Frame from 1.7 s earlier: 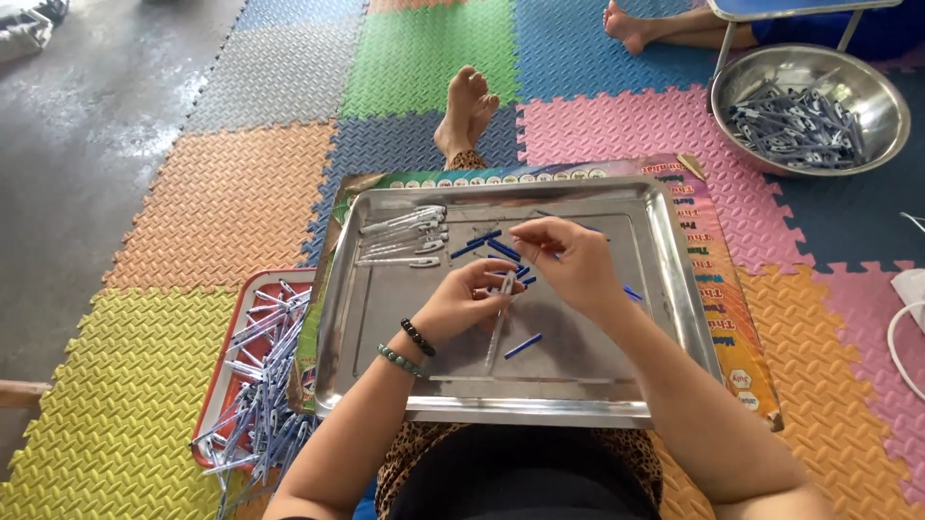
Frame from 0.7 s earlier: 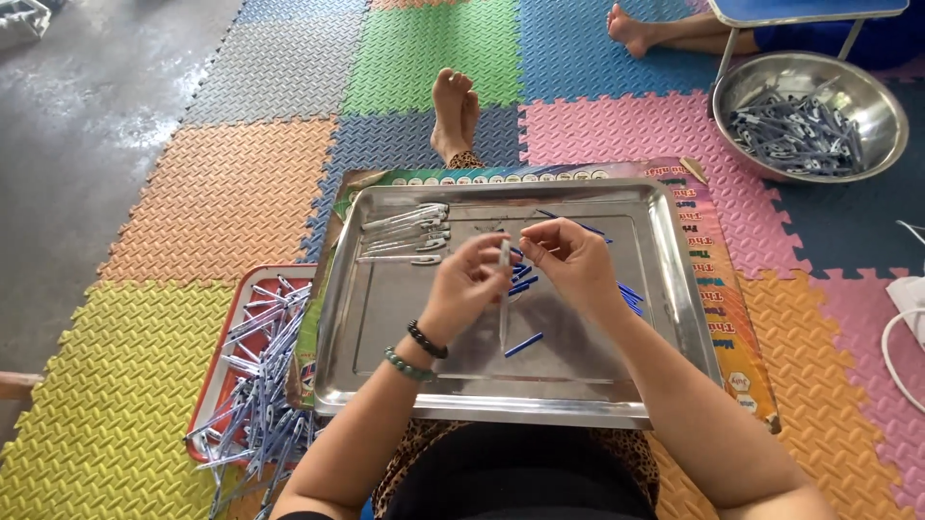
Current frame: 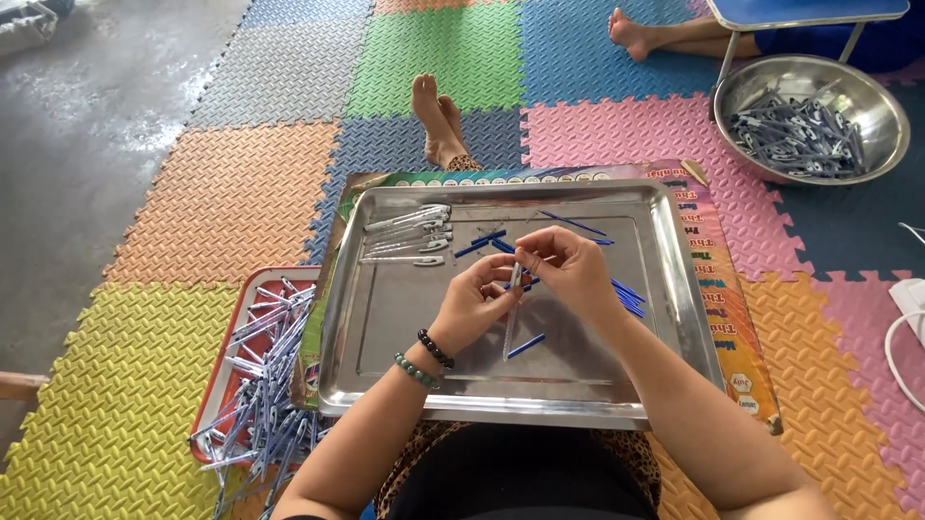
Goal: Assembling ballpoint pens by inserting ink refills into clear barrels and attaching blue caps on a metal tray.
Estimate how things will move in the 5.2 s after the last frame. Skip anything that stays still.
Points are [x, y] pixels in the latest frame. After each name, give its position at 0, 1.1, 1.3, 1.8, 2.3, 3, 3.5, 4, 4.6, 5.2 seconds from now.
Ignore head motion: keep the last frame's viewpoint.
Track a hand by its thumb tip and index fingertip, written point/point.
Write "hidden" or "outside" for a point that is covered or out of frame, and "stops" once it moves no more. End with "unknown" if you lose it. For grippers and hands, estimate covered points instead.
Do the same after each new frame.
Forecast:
clear pen barrel with white clip: [513, 300] [511, 302] [511, 301] [510, 301] [509, 300] [519, 353] [503, 317] [502, 318] [501, 320] [503, 329]
blue ink refill: hidden hidden hidden hidden hidden hidden [582, 255] [529, 268] [525, 275] [544, 258]
left hand: [521, 294]/[518, 260] [520, 291]/[512, 269] [520, 290]/[512, 268] [521, 291]/[512, 268] [520, 288]/[511, 266] [532, 332]/[536, 311] [511, 297]/[514, 273] [509, 294]/[513, 262] [512, 300]/[517, 272] [513, 310]/[522, 283]
right hand: [516, 257]/[519, 249] [522, 255]/[518, 247] [522, 256]/[519, 248] [520, 255]/[520, 250] [520, 256]/[518, 255] [579, 264]/[581, 260] [581, 245]/[577, 245] [527, 265]/[523, 262] [529, 275]/[522, 272] [529, 275]/[534, 239]

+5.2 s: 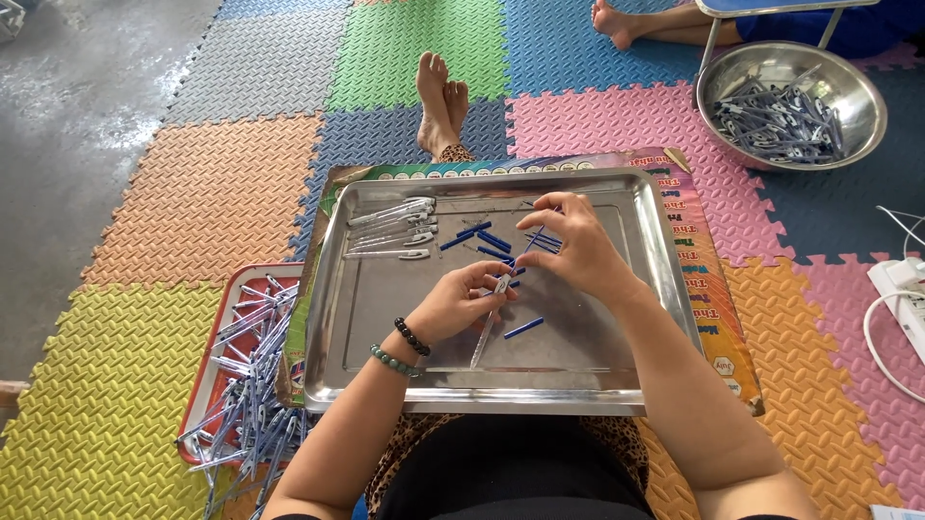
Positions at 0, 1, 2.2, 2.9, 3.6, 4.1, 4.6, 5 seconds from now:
clear pen barrel with white clip: [490, 319] [481, 290] [485, 296] [495, 304] [498, 281] stops
short blue pen cap piece: [523, 328] [523, 328] [509, 243] [516, 243] [525, 226] [527, 231] [523, 237] hidden
left hand: [500, 300]/[508, 272] [483, 262]/[479, 228] [490, 281]/[490, 238] [503, 294]/[508, 263] [500, 291]/[506, 273] stops
right hand: [515, 264]/[518, 228] [514, 247]/[509, 240] [519, 242]/[515, 242] [516, 238]/[519, 223] [536, 214]/[535, 204] [534, 216]/[536, 212] [527, 221]/[527, 218] [526, 223]/[518, 228]

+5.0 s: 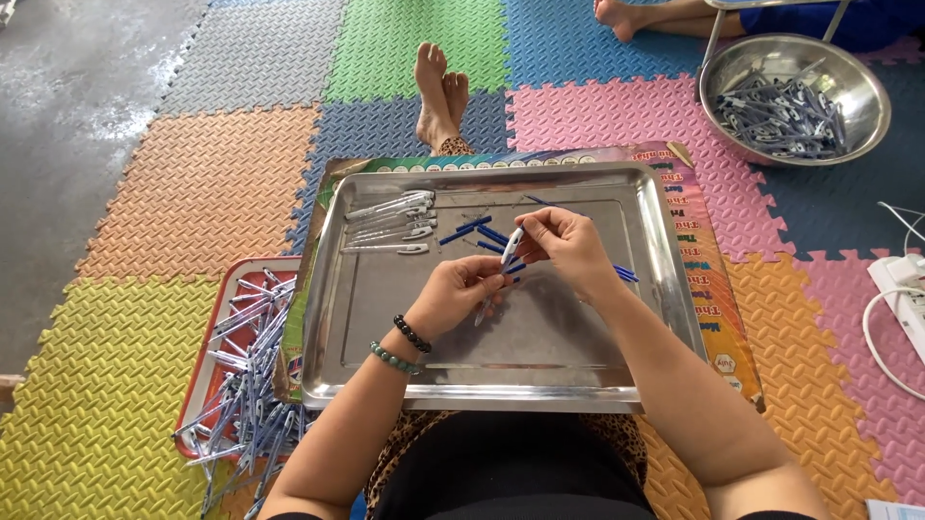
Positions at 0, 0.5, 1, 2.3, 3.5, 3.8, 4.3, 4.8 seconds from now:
clear pen barrel with white clip: [497, 274] [497, 277] [496, 278] [499, 284] [222, 279] [229, 343] hidden hidden
left hand: [499, 283]/[506, 266] [498, 283]/[504, 265] [499, 283]/[504, 266] [501, 292]/[508, 273] [244, 296]/[223, 285] [238, 354]/[221, 345] [367, 251]/[376, 241] [406, 261]/[410, 250]
right hand: [527, 218]/[518, 223] [526, 219]/[521, 228] [523, 221]/[525, 232] [523, 228]/[535, 239] [501, 268]/[504, 265] [506, 263]/[508, 261] [520, 235]/[512, 229] [548, 233]/[537, 223]

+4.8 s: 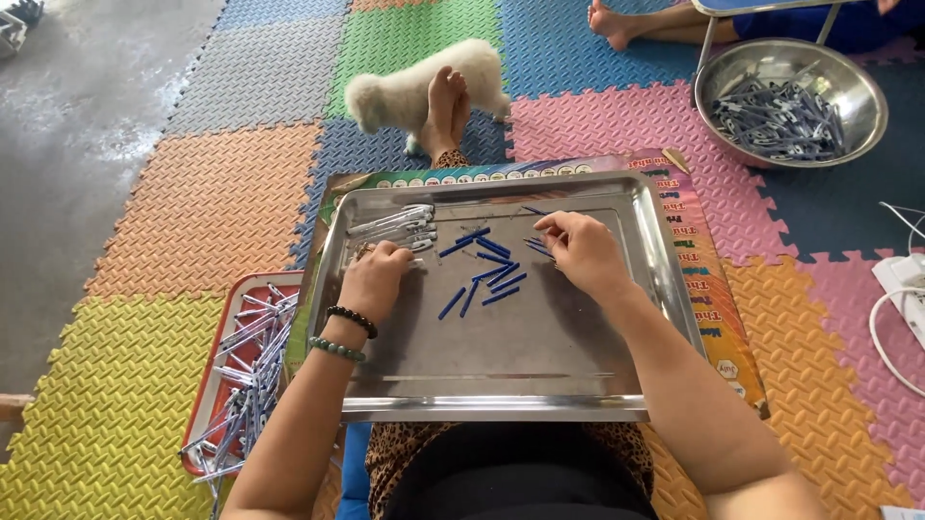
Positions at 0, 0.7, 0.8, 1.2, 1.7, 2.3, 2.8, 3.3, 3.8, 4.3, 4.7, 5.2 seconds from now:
clear pen barrel with white clip: [393, 260] [459, 305] [477, 304] [510, 299] [507, 301] [497, 295] [496, 297] [496, 299] [493, 301] [492, 302] [495, 302] [501, 319]
blue ink refill: hidden hidden hidden hidden hidden hidden [562, 256] [570, 225] [562, 222] [573, 221] [568, 220] [546, 231]
left hand: [407, 270]/[411, 259] [474, 287]/[483, 266] [487, 279]/[495, 252] [514, 277]/[513, 253] [510, 275]/[511, 253] [502, 273]/[502, 244] [500, 273]/[501, 244] [500, 274]/[502, 243] [497, 273]/[498, 244] [498, 271]/[499, 244] [499, 274]/[502, 246] [514, 292]/[521, 264]
right hand: [547, 241]/[537, 232] [514, 274]/[505, 263] [518, 248]/[515, 236] [514, 243]/[518, 233] [514, 244]/[515, 245] [568, 259]/[566, 243] [579, 270]/[581, 264] [578, 238]/[574, 238] [564, 232]/[554, 225] [562, 222]/[568, 214] [572, 205]/[568, 210] [549, 218]/[542, 214]

